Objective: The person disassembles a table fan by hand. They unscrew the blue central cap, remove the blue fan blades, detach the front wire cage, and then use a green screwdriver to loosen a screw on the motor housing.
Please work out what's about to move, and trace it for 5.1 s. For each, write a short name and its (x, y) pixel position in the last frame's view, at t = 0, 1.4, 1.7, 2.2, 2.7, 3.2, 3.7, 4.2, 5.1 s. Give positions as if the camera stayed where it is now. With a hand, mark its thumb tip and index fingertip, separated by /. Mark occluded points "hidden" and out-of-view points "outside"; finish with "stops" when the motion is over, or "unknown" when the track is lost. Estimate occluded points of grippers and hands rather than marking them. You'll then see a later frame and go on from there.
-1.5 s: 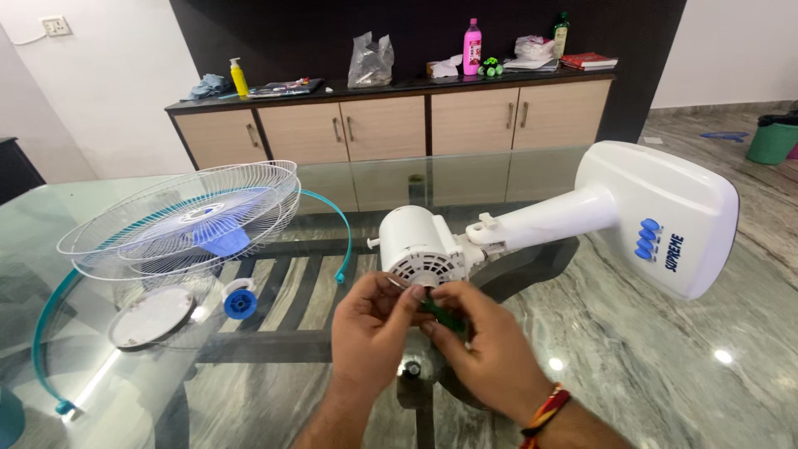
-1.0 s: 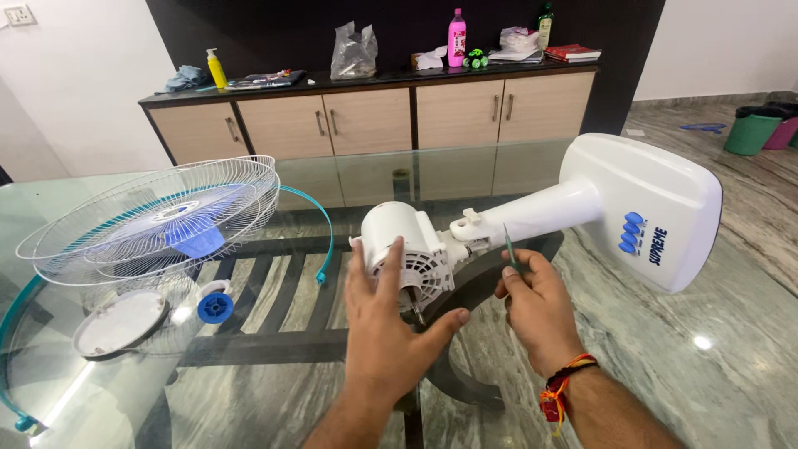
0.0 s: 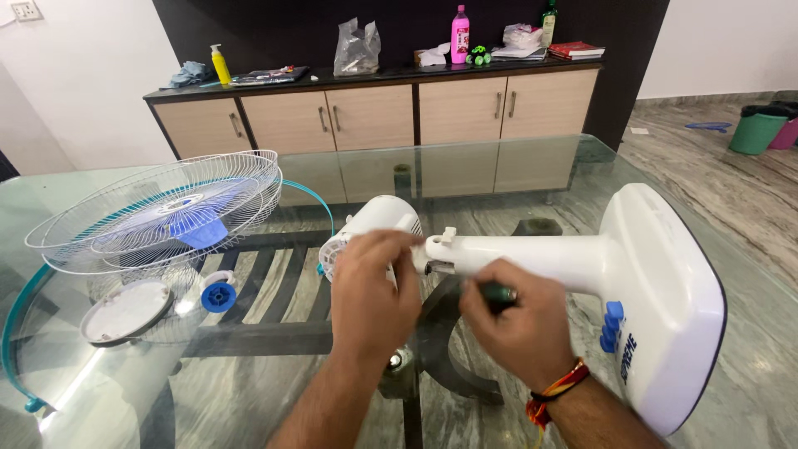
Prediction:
white table fan body: (542, 258) (513, 261) (513, 271) (516, 268) (512, 265) stops
green screwdriver: (495, 293) hidden (527, 327) stops
white fan tilt knob: (448, 234) (424, 286) (428, 286) (433, 287) (422, 288) (414, 297) (416, 291) (415, 288) (426, 284)
left hand: (403, 253)/(418, 243) (427, 280)/(441, 273) (442, 283)/(438, 273) (433, 275)/(451, 266) (426, 295)/(444, 269) (409, 261)/(434, 227) (385, 270)/(416, 244) (390, 271)/(422, 248) (418, 278)/(436, 240)
right hand: (466, 286)/(472, 291) (484, 286)/(481, 295) (464, 288)/(444, 287) (463, 288)/(444, 287) (462, 288)/(444, 286) (458, 287)/(439, 286) stops

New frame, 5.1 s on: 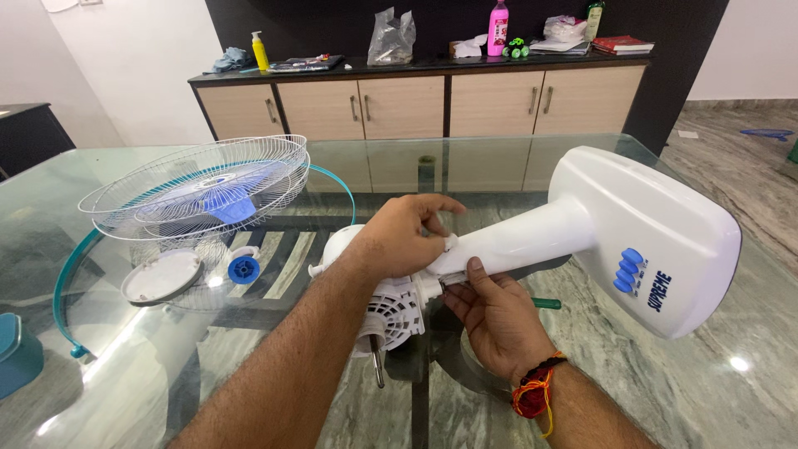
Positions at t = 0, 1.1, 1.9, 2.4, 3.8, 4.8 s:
left hand: (441, 246)/(461, 212) (451, 251)/(461, 234) (439, 205)/(444, 203) (459, 222)/(442, 227) (442, 205)/(429, 221) (464, 205)/(468, 196)

